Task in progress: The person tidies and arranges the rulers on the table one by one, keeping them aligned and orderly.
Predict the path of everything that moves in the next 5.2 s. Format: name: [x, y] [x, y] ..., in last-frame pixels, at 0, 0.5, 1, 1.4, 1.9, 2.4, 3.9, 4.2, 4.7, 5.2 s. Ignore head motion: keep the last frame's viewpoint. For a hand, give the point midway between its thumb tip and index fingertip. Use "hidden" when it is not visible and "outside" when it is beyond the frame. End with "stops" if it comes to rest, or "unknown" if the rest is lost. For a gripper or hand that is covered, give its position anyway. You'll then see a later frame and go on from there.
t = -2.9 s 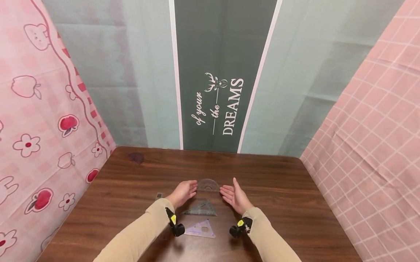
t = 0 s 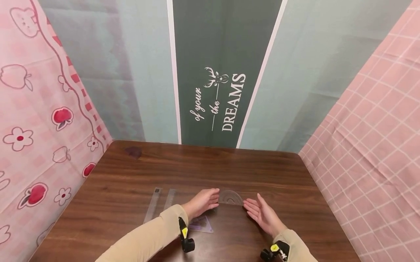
clear protractor: [230, 198] [233, 203] [233, 210] [233, 212] [233, 214] stops
left hand: [222, 193] [224, 199] [226, 206] [226, 209] [227, 211] [218, 204] [154, 170] [145, 169] [134, 170] [137, 160]
right hand: [258, 200] [261, 205] [261, 211] [260, 214] [258, 216] [257, 211] [186, 174] [173, 171] [160, 167] [152, 165]

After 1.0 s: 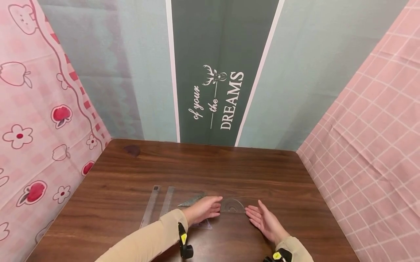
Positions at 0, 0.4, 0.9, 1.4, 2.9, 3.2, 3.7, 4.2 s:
left hand: [225, 202] [225, 205] [226, 207] [218, 200] [153, 167] [144, 167] [134, 167] [136, 158]
right hand: [259, 207] [259, 210] [257, 211] [255, 207] [185, 172] [173, 168] [159, 164] [152, 163]

